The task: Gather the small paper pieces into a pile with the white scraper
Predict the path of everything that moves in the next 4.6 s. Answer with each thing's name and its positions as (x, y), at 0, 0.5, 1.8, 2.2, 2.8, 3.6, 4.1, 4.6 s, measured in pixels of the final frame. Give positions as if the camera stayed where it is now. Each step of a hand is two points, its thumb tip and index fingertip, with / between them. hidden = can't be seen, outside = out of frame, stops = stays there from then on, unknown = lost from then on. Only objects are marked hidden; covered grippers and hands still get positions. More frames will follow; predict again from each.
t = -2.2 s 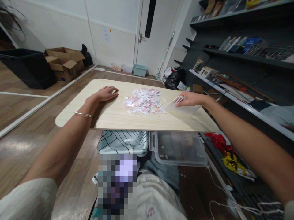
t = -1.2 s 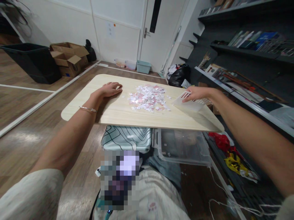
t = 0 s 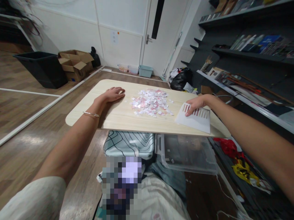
white slotted plastic scraper: (194, 118) (189, 121) (186, 128) (191, 118) (185, 110) (188, 113) (190, 117) (190, 118)
right hand: (185, 119)/(187, 116) (183, 121)/(181, 118) (180, 128)/(180, 122) (183, 115)/(188, 111) (182, 103)/(189, 103) (185, 106)/(187, 102) (185, 109)/(184, 104) (184, 110)/(183, 105)

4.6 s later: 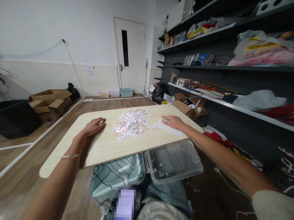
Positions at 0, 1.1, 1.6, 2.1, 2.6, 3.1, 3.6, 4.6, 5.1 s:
white slotted plastic scraper: (170, 126) (171, 129) (175, 139) (175, 139) (174, 131) (167, 124) (171, 129) (170, 133) (172, 138)
right hand: (162, 121)/(161, 117) (163, 124)/(160, 119) (164, 133)/(160, 127) (164, 134)/(159, 128) (166, 125)/(162, 121) (161, 119)/(160, 115) (163, 124)/(160, 120) (160, 128)/(161, 127) (161, 133)/(160, 130)

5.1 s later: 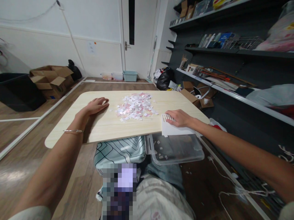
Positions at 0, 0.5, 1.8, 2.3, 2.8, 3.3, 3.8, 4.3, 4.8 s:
white slotted plastic scraper: (176, 125) (176, 128) (178, 132) (177, 127) (180, 117) (180, 113) (180, 115) (181, 112) (166, 100)
right hand: (166, 119)/(165, 117) (166, 121)/(166, 118) (167, 125)/(171, 123) (165, 120)/(170, 118) (171, 110)/(175, 108) (172, 108)/(175, 108) (177, 117)/(183, 116) (175, 115)/(180, 111) (168, 102)/(167, 103)

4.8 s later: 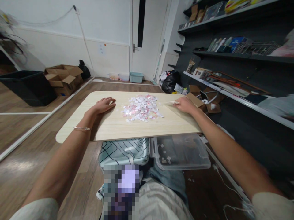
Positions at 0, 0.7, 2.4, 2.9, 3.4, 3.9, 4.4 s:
white slotted plastic scraper: (172, 104) (168, 106) (187, 100) (179, 105) (177, 105) (175, 105) (182, 110)
right hand: (174, 106)/(173, 106) (172, 108)/(166, 105) (193, 95)/(196, 97) (183, 103)/(188, 101) unknown

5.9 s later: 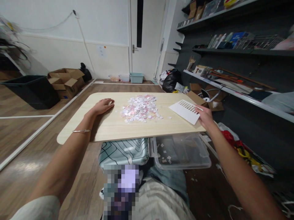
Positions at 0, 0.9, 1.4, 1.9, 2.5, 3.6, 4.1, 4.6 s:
white slotted plastic scraper: (186, 111) (187, 118) (184, 116) (183, 116) (188, 118) (190, 126) (184, 117) (184, 116)
right hand: (191, 107)/(192, 105) (190, 112)/(190, 109) (189, 112)/(190, 109) (188, 112)/(189, 109) (193, 112)/(192, 109) (190, 117)/(189, 115) (189, 112)/(189, 109) (191, 111)/(191, 109)

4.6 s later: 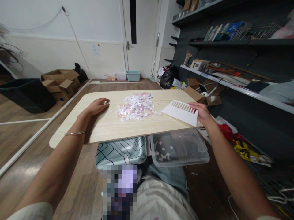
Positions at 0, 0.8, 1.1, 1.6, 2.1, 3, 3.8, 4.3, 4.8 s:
white slotted plastic scraper: (181, 112) (182, 112) (183, 112) (184, 118) (186, 118) (189, 121) (190, 120) (182, 113) (182, 111)

